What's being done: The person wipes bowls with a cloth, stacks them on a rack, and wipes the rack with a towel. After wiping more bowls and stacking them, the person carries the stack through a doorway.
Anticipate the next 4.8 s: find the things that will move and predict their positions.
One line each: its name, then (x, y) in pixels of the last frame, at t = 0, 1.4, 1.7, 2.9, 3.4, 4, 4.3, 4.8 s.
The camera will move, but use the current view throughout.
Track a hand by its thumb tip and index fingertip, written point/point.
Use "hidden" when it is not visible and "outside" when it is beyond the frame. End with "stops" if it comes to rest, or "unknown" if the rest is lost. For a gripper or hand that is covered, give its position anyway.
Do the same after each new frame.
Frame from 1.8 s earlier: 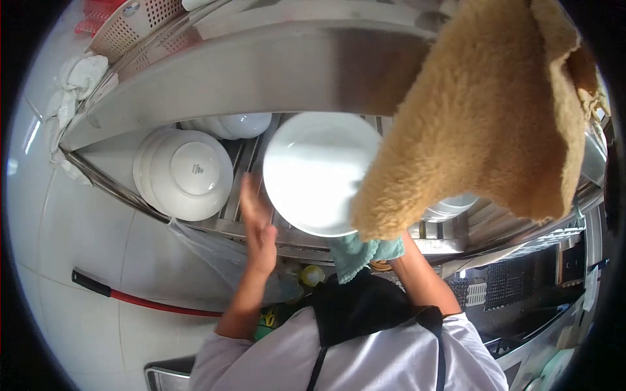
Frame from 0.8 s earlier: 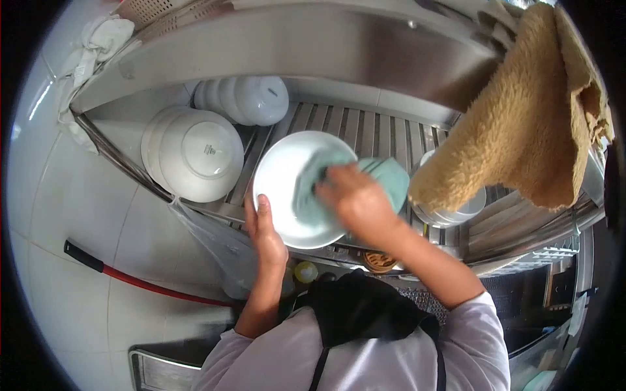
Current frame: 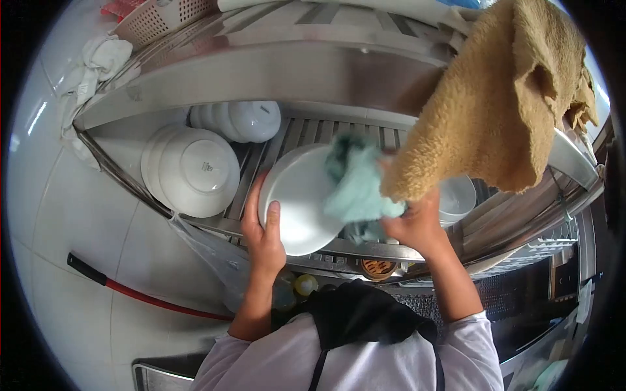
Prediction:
light green cloth: (358, 188) (460, 232) (459, 224) (447, 280) (427, 278) (419, 280) (387, 230) (292, 169)
white ceramic bowl: (305, 199) (484, 176) (466, 181) (430, 171) stops
white ceramic bowl: (255, 119) (255, 119) (255, 119) (255, 119) (255, 119) (258, 128) (269, 135) (269, 180)
left hand: (275, 202)/(265, 175) (432, 152)/(426, 157) (419, 158)/(413, 164) (252, 91)/(243, 97) (245, 90)/(235, 95) (242, 112)/(236, 120) (230, 126)/(246, 127) (239, 182)/(251, 177)
right hand: (370, 214)/(362, 188) (477, 242)/(484, 214) (474, 234)/(476, 206) (452, 303)/(458, 280) (440, 298)/(434, 280) (424, 303)/(426, 275) (388, 255)/(402, 221) (283, 132)/(292, 124)

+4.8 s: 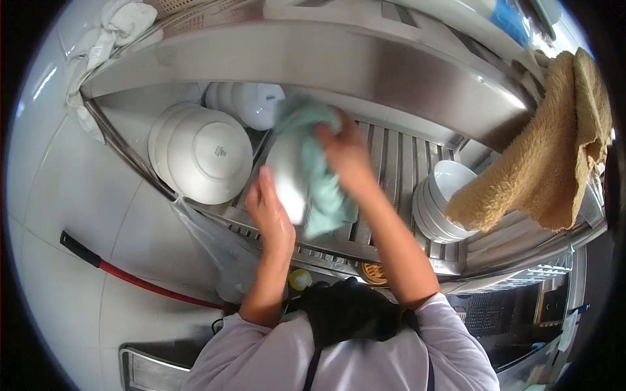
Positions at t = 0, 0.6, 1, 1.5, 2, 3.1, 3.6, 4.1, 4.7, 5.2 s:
light green cloth: (318, 166) (335, 195) (352, 205) (367, 212) (376, 210) (350, 186) (365, 235) (382, 245) (346, 211) (396, 242)
white ceramic bowl: (293, 176) (288, 161) (317, 151) (351, 148) (352, 156) (313, 198) (333, 181) (331, 280) (340, 243) (317, 223)
left hand: (261, 174)/(273, 170) (236, 193)/(257, 190) (258, 202)/(256, 171) (350, 210)/(343, 200) (304, 226)/(297, 225) (307, 231)/(284, 214) (337, 238)/(308, 219) (272, 263)/(291, 259) (309, 258)/(288, 213) (266, 237)/(269, 211)
right hand: (315, 126)/(322, 119) (341, 133)/(322, 134) (356, 150)/(339, 146) (363, 161)/(345, 159) (376, 162)/(357, 161) (338, 143)/(325, 134) (380, 178)/(360, 175) (405, 254)/(375, 217) (352, 226)/(341, 209) (414, 257)/(409, 238)

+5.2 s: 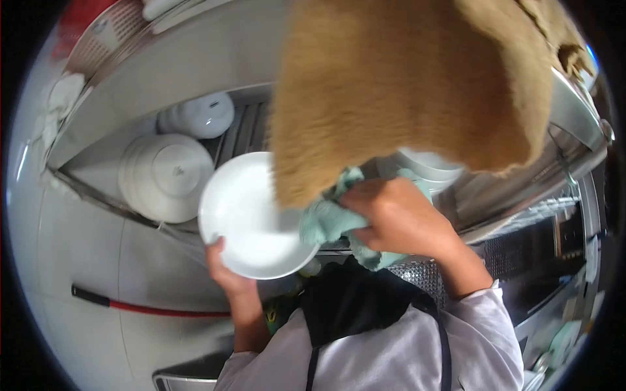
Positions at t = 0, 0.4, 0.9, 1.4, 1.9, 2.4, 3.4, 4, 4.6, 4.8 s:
light green cloth: (337, 217) (398, 248) (473, 242) (475, 219) (486, 228) (455, 213) (321, 152) (357, 219) (337, 197) (259, 136)
white ceramic bowl: (259, 215) (361, 188) (438, 176) (451, 149) hidden hidden (432, 147) stops
white ceramic bowl: (208, 114) (208, 114) (208, 114) (208, 114) (208, 114) (208, 114) (208, 114) (208, 114) (209, 131) (210, 148)
left hand: (217, 240)/(221, 215) (293, 169)/(304, 152) (325, 102)/(368, 110) (339, 107)/(352, 99) (382, 118)/(386, 114) (312, 107)/(325, 113) (327, 194)/(313, 179) (190, 102)/(185, 103) (197, 118)/(198, 125) (196, 154)/(209, 144)
right hand: (363, 229)/(351, 209) (406, 238)/(403, 204) (475, 214)/(485, 197) (483, 191)/(491, 172) (464, 170)/(466, 147) (470, 197)/(477, 170) (343, 153)/(323, 152) (390, 190)/(362, 194) (362, 175)/(336, 174) (248, 161)/(262, 128)

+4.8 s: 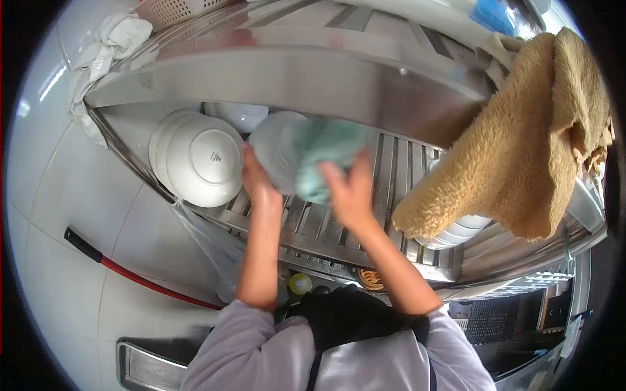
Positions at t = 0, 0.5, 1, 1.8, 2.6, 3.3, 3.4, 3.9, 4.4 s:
light green cloth: (325, 154) (250, 206) (316, 188) (338, 245) (358, 271) (379, 265) (380, 265) (309, 196) (283, 241)
white ceramic bowl: (284, 152) (261, 184) (255, 208) (330, 193) (345, 223) (329, 214) (326, 219) (302, 231) (294, 219)
left hand: (246, 148)/(259, 142) (229, 196)/(249, 199) (224, 204)/(236, 198) (314, 250)/(292, 222) (356, 263)/(319, 268) (278, 247)/(248, 209) (260, 249)/(273, 221) (264, 229)/(265, 214) (257, 227)/(255, 205)
right hand: (311, 174)/(326, 147) (263, 242)/(257, 223) (309, 190)/(314, 180) (341, 179)/(319, 175) (369, 177)/(343, 173) (389, 211)/(371, 212) (387, 218)/(370, 217) (318, 227)/(314, 203) (293, 259)/(281, 236)

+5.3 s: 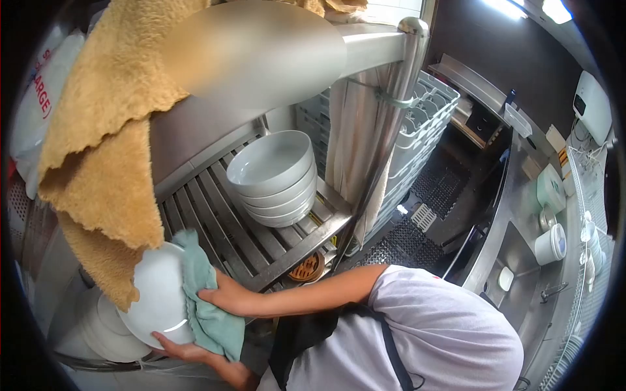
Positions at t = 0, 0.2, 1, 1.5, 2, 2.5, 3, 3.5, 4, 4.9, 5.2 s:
light green cloth: (210, 303) (238, 316) (308, 202) (308, 196) (278, 250) (264, 219) (296, 223) (307, 216) (309, 227) (236, 267) (259, 273)
white ceramic bowl: (161, 295) (169, 273) (270, 152) (287, 143) (268, 151) (252, 158) stops
left hand: (156, 333)/(146, 329) (147, 309)/(148, 292) (206, 135)/(221, 131) (229, 139)/(238, 133) (229, 149)/(238, 139) (229, 151)/(241, 137) (209, 138)/(238, 129) (198, 156)/(221, 141) (196, 162)/(204, 151) (136, 276)/(119, 263) (86, 256)/(79, 263)
right hand: (200, 293)/(198, 269) (226, 308)/(215, 292) (318, 186)/(305, 154) (293, 178)/(287, 151) (301, 240)/(286, 214) (283, 234)/(278, 225) (296, 211)/(321, 158) (297, 202)/(313, 146) (313, 215)/(314, 181) (240, 238)/(246, 221) (266, 256)/(268, 247)

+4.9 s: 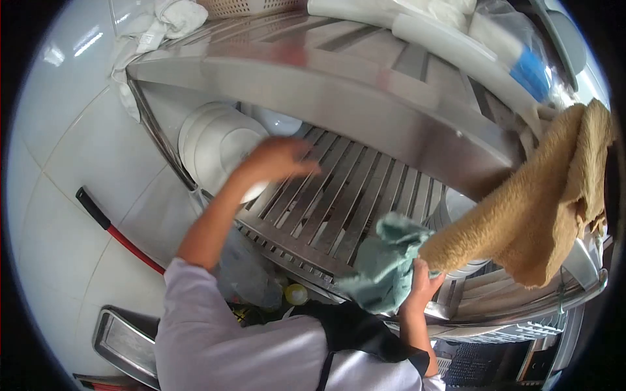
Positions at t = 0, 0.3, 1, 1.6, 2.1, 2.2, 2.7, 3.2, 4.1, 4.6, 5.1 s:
light green cloth: (386, 266) (383, 283) (384, 286) (301, 254) (295, 366) (284, 389) (301, 348) (342, 357) outside (271, 374) (287, 354)
white ceramic bowl: (279, 122) (284, 126) (294, 133) (271, 263) (243, 287) (255, 275) (230, 315) (265, 358) outside outside outside
left hand: (315, 171)/(308, 144) (270, 96)/(255, 90) (270, 84)/(269, 82) (244, 281)/(244, 260) (249, 319)/(241, 309) (262, 335)/(255, 323) (202, 382)/(200, 336) (201, 386)/(222, 344) outside outside outside
right hand: (420, 260)/(430, 253) (404, 282)/(410, 279) (401, 287)/(411, 275) (282, 207)/(279, 174) (312, 369)/(299, 337) outside (298, 317)/(278, 302) (346, 364)/(325, 354) outside (284, 371)/(267, 365) (300, 352)/(284, 345)

